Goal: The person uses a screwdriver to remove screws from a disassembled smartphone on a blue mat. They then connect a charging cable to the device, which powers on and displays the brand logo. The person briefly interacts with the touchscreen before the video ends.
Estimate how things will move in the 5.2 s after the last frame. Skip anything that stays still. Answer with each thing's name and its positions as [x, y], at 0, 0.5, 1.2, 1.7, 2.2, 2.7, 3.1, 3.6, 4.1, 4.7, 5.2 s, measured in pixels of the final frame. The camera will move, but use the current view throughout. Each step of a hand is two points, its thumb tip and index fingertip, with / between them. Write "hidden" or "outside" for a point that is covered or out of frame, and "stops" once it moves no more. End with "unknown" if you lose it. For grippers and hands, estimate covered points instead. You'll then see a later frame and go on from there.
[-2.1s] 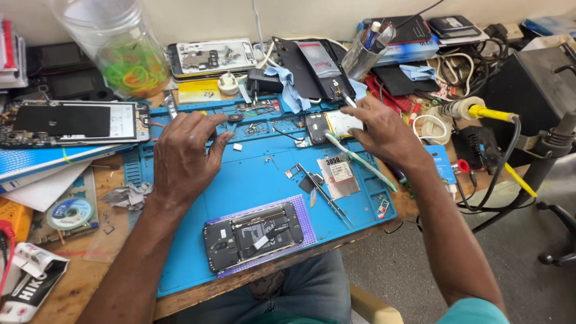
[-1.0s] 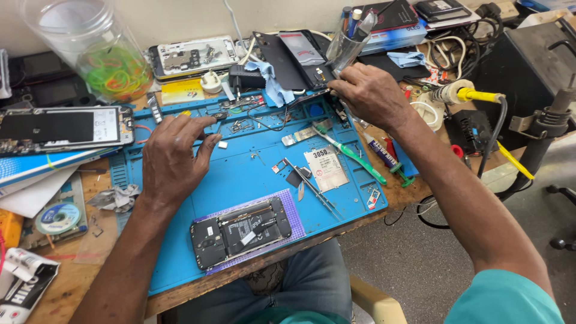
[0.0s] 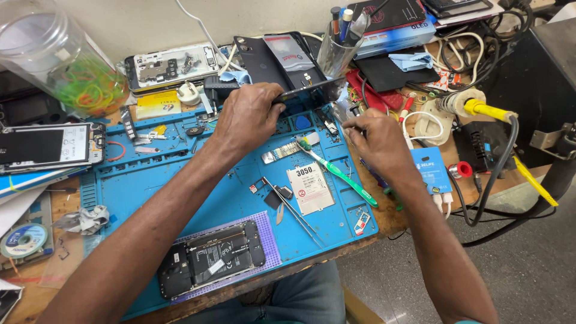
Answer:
opened phone with yellow-edged battery: [306, 93] [300, 86] [298, 84] [297, 83] [298, 85] [300, 89] [311, 123] [299, 144] stops
black and silver screwdriver: hidden hidden [340, 111] [352, 100] [342, 97] [351, 97] [376, 112] [334, 215] [309, 251] stops
left hand: [281, 106]/[277, 99] [276, 102]/[273, 97] [276, 102]/[272, 99] [273, 102]/[270, 100] [275, 103]/[273, 100] [275, 106]/[273, 104] [279, 145]/[279, 127] [249, 203]/[251, 179] [220, 298]/[216, 258] stops
right hand: [347, 132]/[345, 126] [341, 125]/[346, 121] [337, 129]/[345, 126] [346, 108]/[360, 57] [332, 104]/[348, 75] [341, 100]/[363, 71] [379, 109]/[411, 86] [327, 216]/[363, 191] [304, 252]/[336, 222] stops

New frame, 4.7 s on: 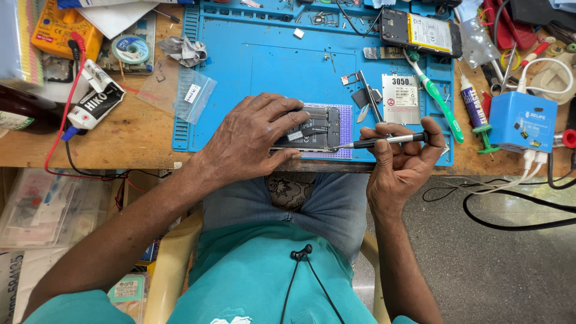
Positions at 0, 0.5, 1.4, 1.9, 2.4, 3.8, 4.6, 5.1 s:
black and silver screwdriver: [383, 141] [385, 142] [359, 129] [364, 130] [375, 123] [366, 122] [342, 116] [348, 116]
disassembled black smartphone: [291, 129] [291, 128] [300, 106] hidden hidden [287, 113] stops
left hand: [293, 157]/[305, 115] [293, 156]/[305, 114] [324, 138]/[352, 120] unknown
right hand: [380, 142]/[422, 122] [382, 141]/[425, 124] [354, 136]/[380, 121] [363, 133]/[388, 118] [361, 128]/[394, 108] [354, 122]/[391, 94] [332, 122]/[340, 86] [332, 128]/[346, 94]

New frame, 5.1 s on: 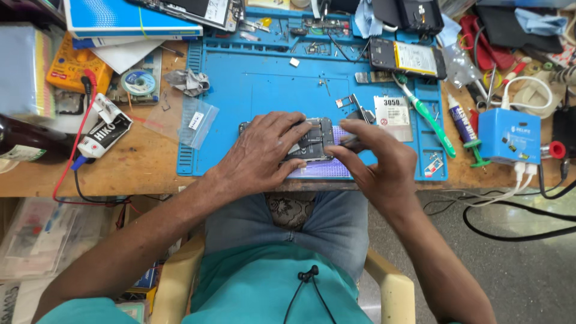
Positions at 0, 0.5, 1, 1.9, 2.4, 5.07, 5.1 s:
black and silver screwdriver: [348, 142] [347, 143] [340, 139] [345, 144] hidden [396, 129] [396, 129]
left hand: [300, 165]/[308, 123] [300, 165]/[309, 122] [300, 166]/[307, 122] [297, 167]/[304, 123] [255, 169]/[257, 122] [413, 126]/[400, 99] [421, 122]/[407, 93]
right hand: [333, 153]/[346, 122] [329, 152]/[341, 117] [328, 155]/[337, 118] [338, 152]/[354, 114] [393, 139]/[405, 116] outside outside

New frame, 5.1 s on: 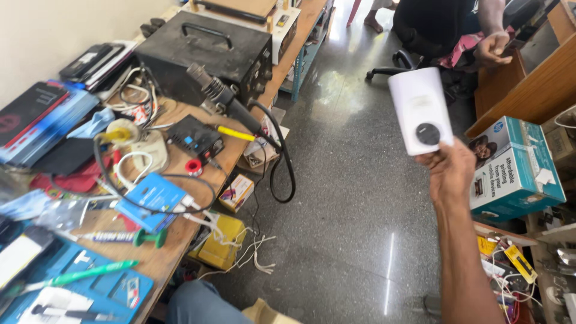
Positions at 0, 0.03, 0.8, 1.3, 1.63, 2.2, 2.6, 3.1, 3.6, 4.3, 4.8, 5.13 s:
lavender realme smartphone: [420, 111] [407, 120] outside outside outside outside outside outside outside outside outside outside
white multi-head charging cable: [252, 252] [252, 252] [252, 252] [252, 252] [252, 252] [252, 252] [252, 252] [252, 252] [255, 259] [260, 271] [285, 294] [307, 315]
flat white charging cable: hidden hidden hidden hidden hidden hidden [206, 233] [206, 233] [265, 236] [241, 239] [290, 225] [192, 270]
left hand: [86, 293]/[66, 278] [76, 291]/[55, 275] outside outside outside outside outside outside outside/[233, 318] outside/[187, 317] outside/[215, 310] outside
right hand: [441, 141]/[429, 134] [433, 146]/[421, 141] outside outside outside outside [249, 243]/[244, 233] [222, 278]/[218, 259] [247, 257]/[244, 266] [198, 266]/[200, 253] [312, 262]/[313, 272] [240, 303]/[234, 316]

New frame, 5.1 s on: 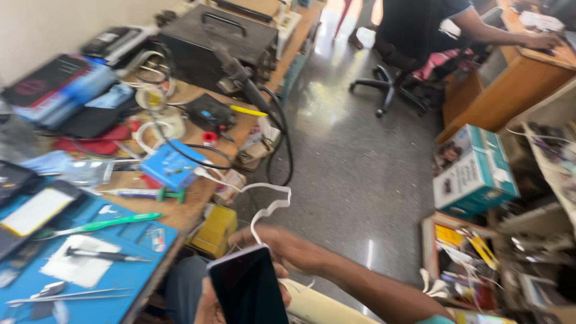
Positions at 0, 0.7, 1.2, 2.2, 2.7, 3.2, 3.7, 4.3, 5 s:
lavender realme smartphone: [249, 290] [146, 304] [216, 314] [61, 282] [56, 297] [48, 305] [146, 262] [165, 250] [170, 276]
white multi-head charging cable: [301, 286] [344, 236] [371, 199] [186, 283] [165, 308] [180, 308] [209, 320] [216, 305] [225, 320]
left hand: [195, 280]/[252, 255] [76, 307]/[146, 261] [165, 308]/[211, 276] outside/[16, 251] outside/[11, 265] outside/[37, 266] [86, 289]/[133, 242] [163, 289]/[159, 267] [164, 301]/[165, 280]
right hand: [261, 240]/[254, 254] [392, 221]/[382, 214] [440, 131]/[460, 116] [181, 286]/[167, 266] [153, 300]/[152, 294] [164, 300]/[172, 303] [193, 279]/[182, 268] [204, 274]/[193, 260] [209, 294]/[200, 288]

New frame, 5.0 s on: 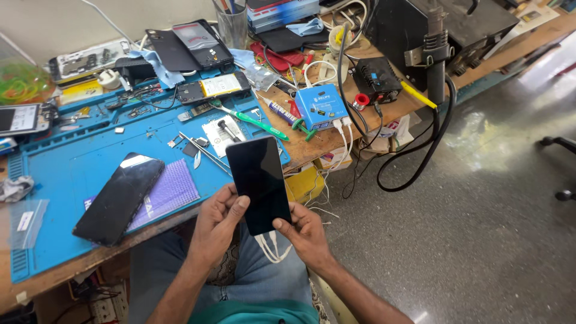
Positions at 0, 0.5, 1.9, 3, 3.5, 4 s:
lavender realme smartphone: [259, 185] [283, 208] [282, 184] [271, 195] [306, 218] [276, 202]
white multi-head charging cable: [272, 250] [295, 283] [295, 251] [291, 266] [309, 285] [296, 274]
flux paste syringe with green plunger: [285, 115] [304, 126] [289, 111] stops
left hand: [246, 199]/[255, 186] [309, 143]/[304, 131] [286, 208]/[270, 185] [236, 192]/[291, 183] [287, 205]/[322, 197] [241, 201]/[285, 183]
right hand: [275, 221]/[271, 212] [299, 252]/[293, 241] [295, 216]/[290, 203] [301, 224]/[317, 188] [291, 186]/[312, 115] [313, 299]/[310, 249]

